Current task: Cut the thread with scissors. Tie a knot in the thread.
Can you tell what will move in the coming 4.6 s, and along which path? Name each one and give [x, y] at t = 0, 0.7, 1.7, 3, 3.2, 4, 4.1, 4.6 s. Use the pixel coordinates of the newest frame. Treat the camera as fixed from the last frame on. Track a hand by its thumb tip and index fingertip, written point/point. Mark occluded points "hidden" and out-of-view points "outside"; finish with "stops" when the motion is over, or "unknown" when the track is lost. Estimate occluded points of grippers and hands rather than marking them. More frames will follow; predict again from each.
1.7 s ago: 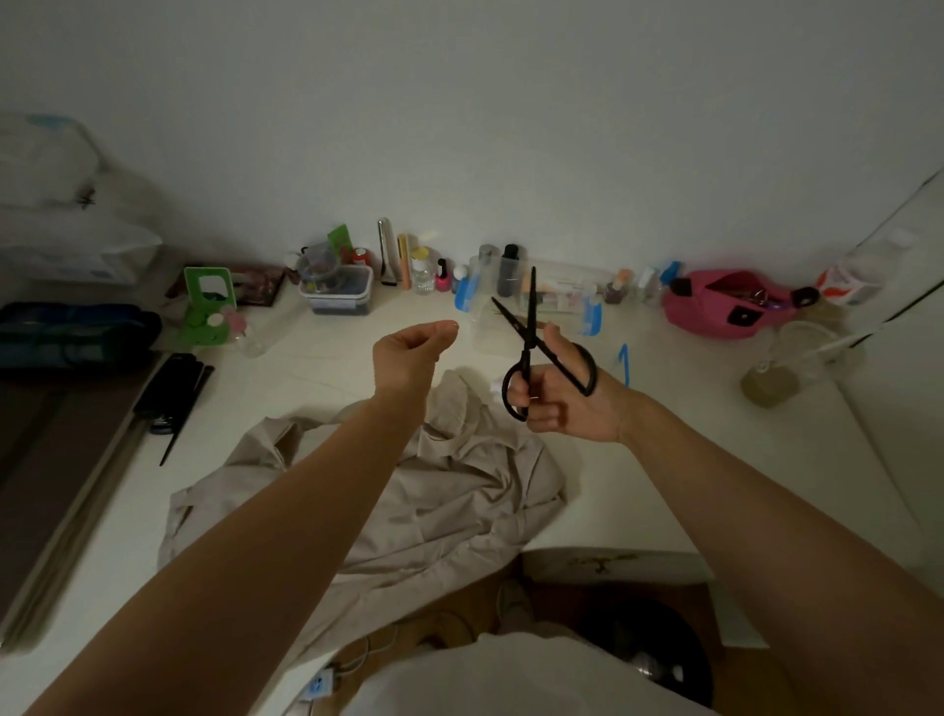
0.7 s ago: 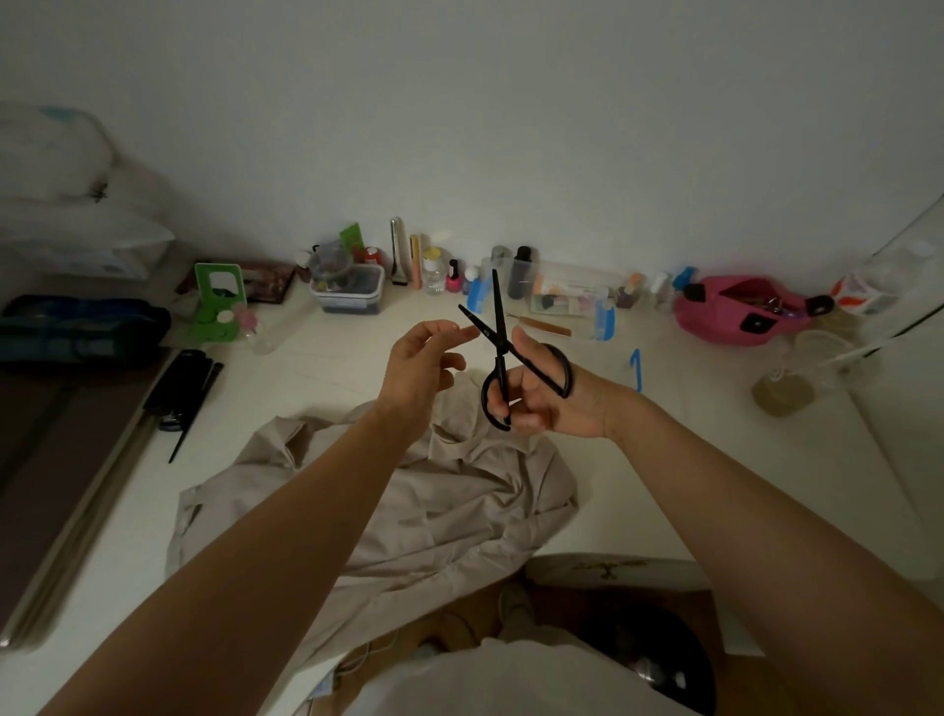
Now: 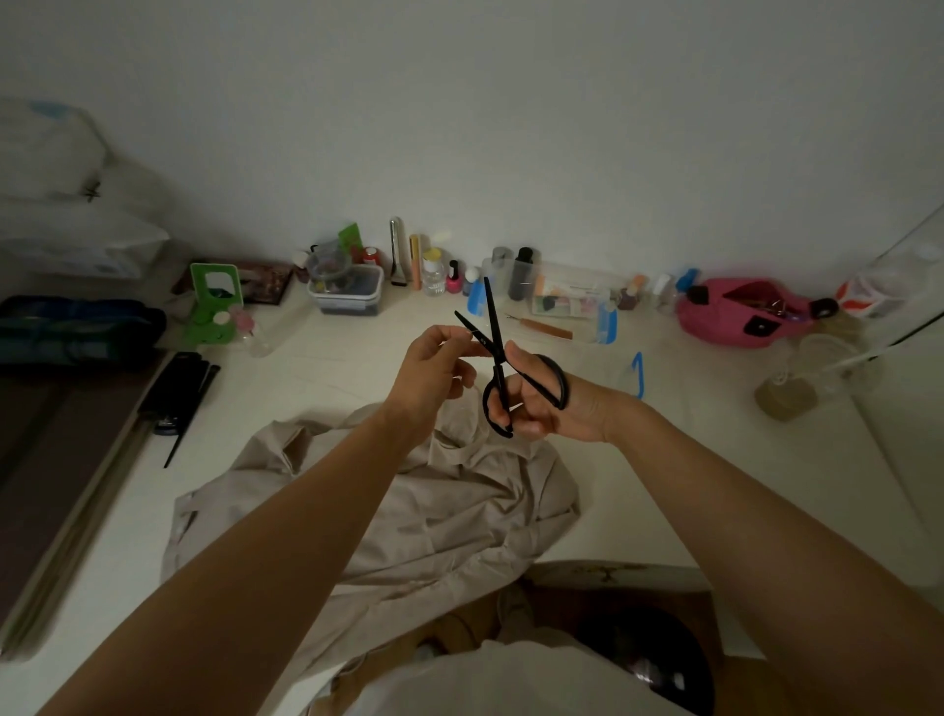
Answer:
black scissors: [500, 359] [498, 364] [576, 397] [605, 443] stops
small white thread spool: hidden hidden [519, 391] [519, 391] [519, 391] [435, 337] [426, 318] [441, 386]
length of white thread: [481, 353] [469, 334] [492, 340] [459, 331] [428, 341] [378, 348] [369, 347] [390, 330]
left hand: [466, 335]/[473, 341] [459, 333]/[466, 338] [486, 333]/[488, 333] [457, 325]/[459, 326] [421, 333]/[423, 332] [370, 347]/[377, 347] [361, 344]/[367, 345] [380, 332]/[385, 326]
right hand: [501, 341]/[492, 420] [483, 358]/[504, 417] [571, 418]/[588, 428] [538, 360]/[519, 366] [547, 375]/[533, 367] [429, 339]/[439, 343] [425, 323]/[433, 325] [416, 316]/[403, 322]

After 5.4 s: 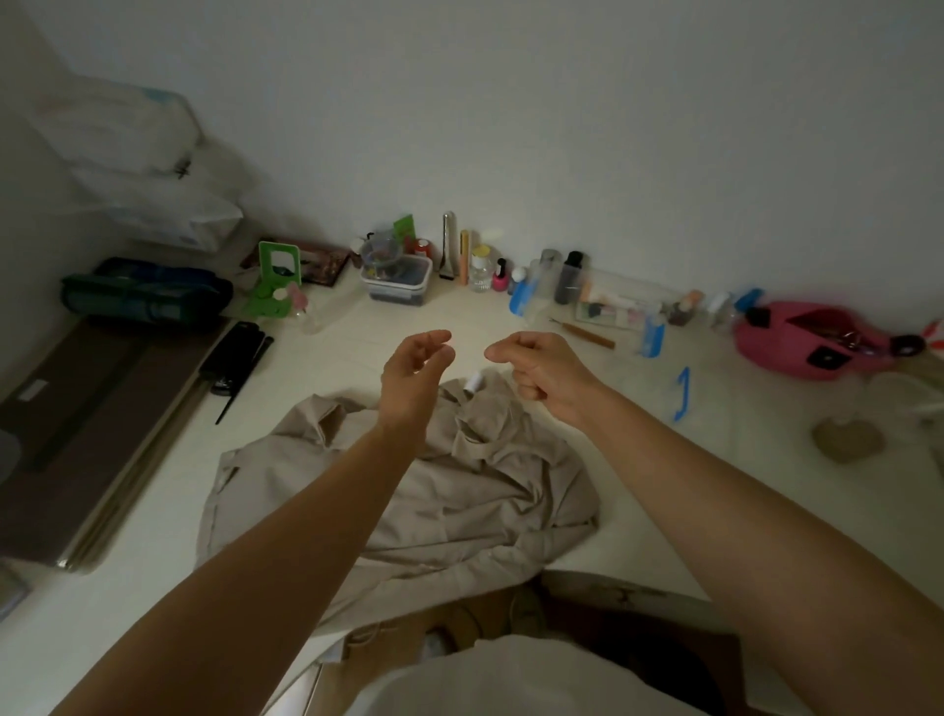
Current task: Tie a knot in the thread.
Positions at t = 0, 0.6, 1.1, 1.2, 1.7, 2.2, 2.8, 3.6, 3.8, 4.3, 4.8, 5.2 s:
length of white thread: [481, 359] [506, 385] [507, 377] [513, 370] [517, 375] [522, 369] [514, 373] [500, 361] [501, 358] [512, 362] [496, 357] [510, 365]
left hand: [449, 348]/[451, 333] [497, 379]/[492, 369] [508, 360]/[504, 359] [506, 360]/[504, 361] [512, 364]/[504, 362] [521, 371]/[514, 366] [501, 360]/[495, 360] [450, 358]/[473, 361] [472, 359]/[484, 353] [500, 364]/[499, 366] [400, 329]/[399, 332] [440, 371]/[425, 325]
right hand: [486, 354]/[491, 357] [517, 382]/[524, 386] [510, 384]/[509, 388] [523, 373]/[524, 377] [520, 370]/[518, 371] [530, 358]/[528, 361] [524, 366]/[520, 369] [525, 353]/[522, 357] [523, 353]/[520, 356] [526, 349]/[525, 352] [563, 347]/[563, 349] [518, 355]/[520, 355]

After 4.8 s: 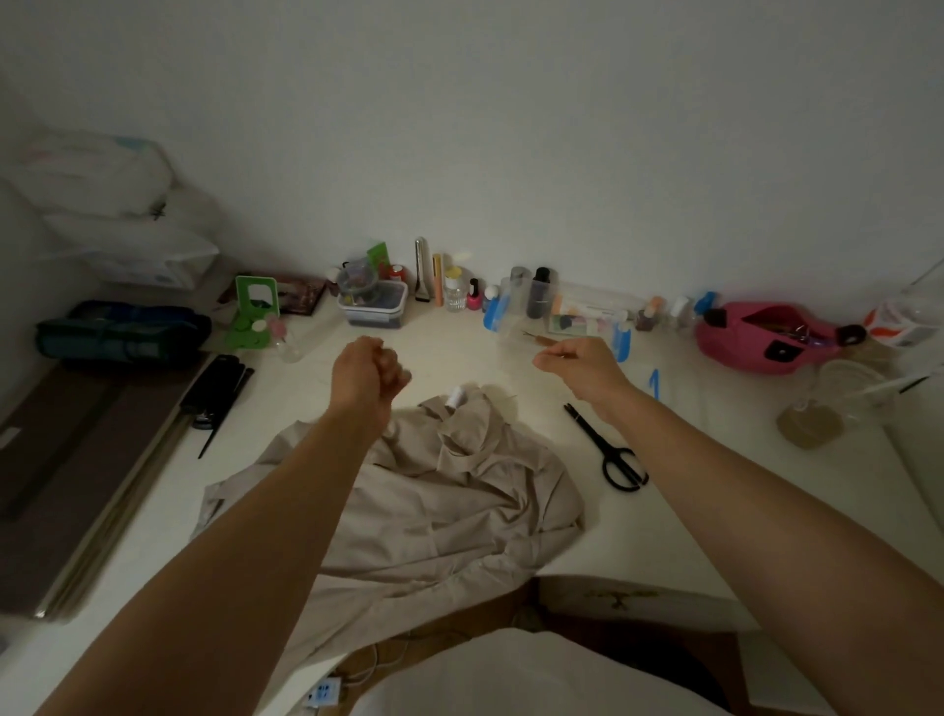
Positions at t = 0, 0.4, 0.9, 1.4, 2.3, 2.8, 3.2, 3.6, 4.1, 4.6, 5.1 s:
length of white thread: [472, 369] [486, 376] [452, 379] [488, 377] [496, 368] [495, 358] [509, 362] [543, 510] [449, 614] [491, 633] [496, 636]
sewing needle: hidden hidden hidden hidden hidden hidden hidden hidden [554, 346] [468, 409] [430, 514]
left hand: [378, 349]/[377, 351] [419, 387]/[402, 344] [391, 375]/[395, 380] [481, 371]/[484, 369] [496, 365]/[497, 344] [469, 354]/[470, 359] [474, 395]/[477, 404] [516, 685]/[519, 659] unknown
right hand: [534, 356]/[535, 358] [492, 366]/[495, 366] [502, 359]/[506, 358] [487, 368]/[487, 366] [495, 363]/[493, 367] [517, 350]/[526, 351] [558, 307]/[556, 304] [572, 350]/[563, 344] [558, 368]/[540, 358] [475, 426]/[458, 428] [436, 530]/[435, 533]

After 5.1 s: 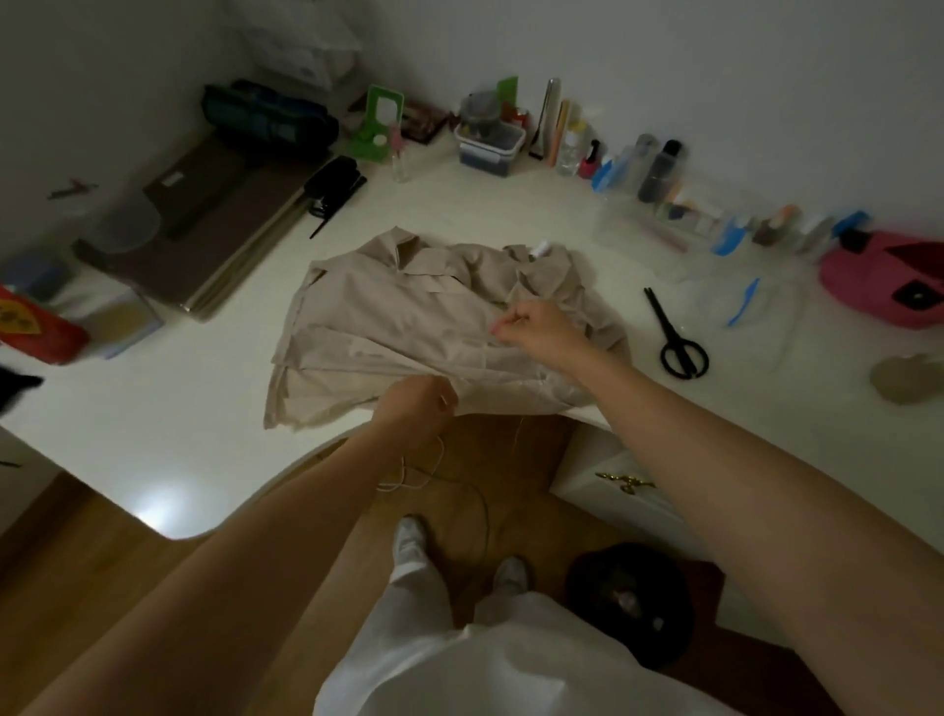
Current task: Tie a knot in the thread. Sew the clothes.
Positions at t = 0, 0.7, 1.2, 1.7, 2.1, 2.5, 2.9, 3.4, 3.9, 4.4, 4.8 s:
beige shirt: [435, 332] [430, 317] [433, 306] [435, 302] [437, 299] [437, 297] [436, 298] [435, 297] [435, 296] stops
length of white thread: [518, 428] [483, 405] [497, 406] [499, 399] stops
sewing needle: [493, 316] [479, 369] [487, 342] [492, 335] [494, 333] [496, 331] [495, 330] [492, 328] [493, 327] [494, 327] [497, 317]
left hand: [445, 405]/[454, 396] [445, 385]/[456, 362] [474, 348]/[473, 342] [479, 343]/[485, 332] [485, 337]/[483, 332] [484, 331]/[482, 331] [484, 329]/[486, 325] [484, 330]/[484, 327] [484, 329]/[485, 325] [490, 327]/[487, 327] [498, 319]/[494, 321]
right hand: [494, 330]/[492, 335] [480, 382]/[481, 383] [487, 349]/[490, 348] [498, 343]/[497, 339] [502, 336]/[501, 335] [515, 323]/[507, 322] [496, 345]/[496, 349] [493, 345]/[489, 345] [497, 344]/[490, 344] [494, 329]/[495, 336] [498, 315]/[504, 314]

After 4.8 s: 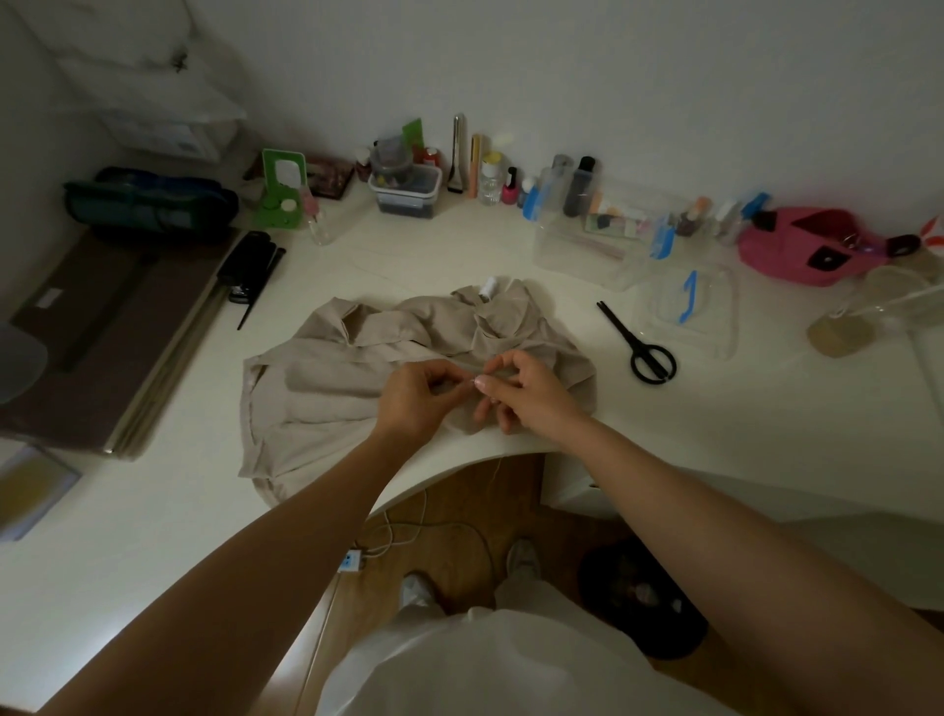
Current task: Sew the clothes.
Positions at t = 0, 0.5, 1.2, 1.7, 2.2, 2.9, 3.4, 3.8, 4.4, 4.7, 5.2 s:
length of white thread: [499, 462] [496, 457] [478, 411] [536, 333] [481, 361] [535, 325] [497, 331] [475, 357] [475, 366] stops
sewing needle: [476, 379] [475, 356] [466, 353] [473, 347] [481, 341] [635, 288] [523, 291] [476, 346] [467, 351] stops
left hand: [478, 382]/[474, 385] [469, 382]/[472, 382] [461, 363]/[465, 358] [457, 357]/[459, 353] [460, 353]/[464, 346] [460, 353]/[464, 346] [459, 351]/[463, 347] [455, 352]/[456, 350] [454, 361]/[454, 355] stops
right hand: [477, 378]/[482, 374] [475, 352]/[473, 355] [471, 359]/[465, 352] [633, 286]/[642, 285] [483, 341]/[484, 346] [619, 275]/[617, 285] [531, 294]/[514, 289] [484, 343]/[486, 344] [482, 361]/[475, 356] stops

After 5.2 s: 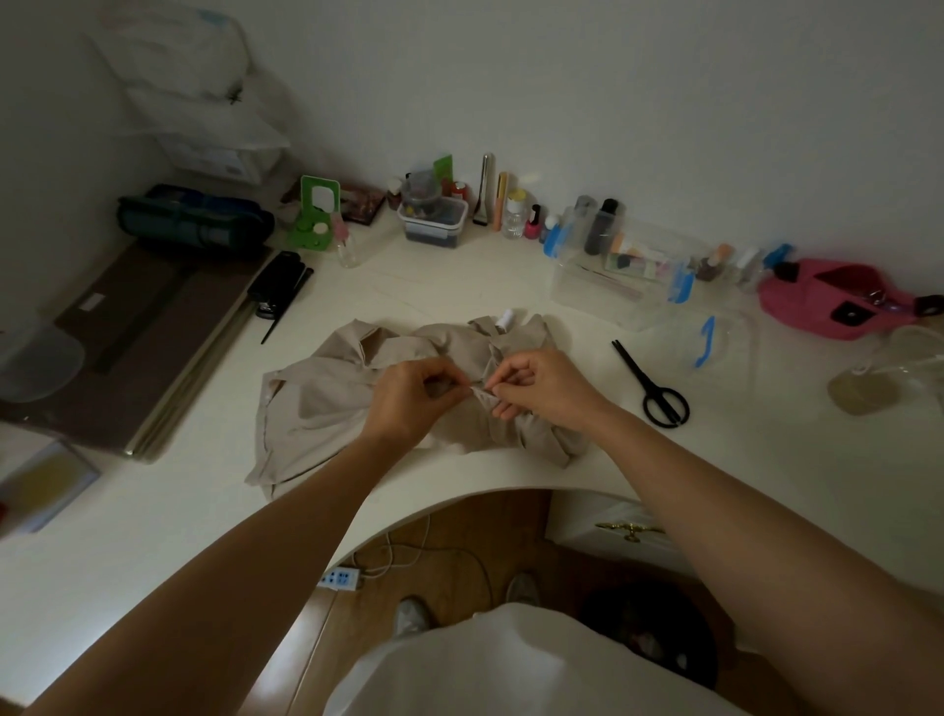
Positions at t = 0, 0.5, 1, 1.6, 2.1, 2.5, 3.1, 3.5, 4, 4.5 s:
left hand: [468, 392]/[468, 386] [466, 385]/[472, 382] [468, 381]/[474, 380] [469, 376]/[463, 377] stops
right hand: [493, 392]/[488, 390] [496, 387]/[491, 385] [495, 387]/[486, 384] [497, 377]/[492, 376] [488, 369]/[486, 370] [492, 372]/[486, 371] [495, 373]/[485, 373] [497, 375]/[486, 374] [496, 371]/[486, 372] [491, 368]/[478, 364]

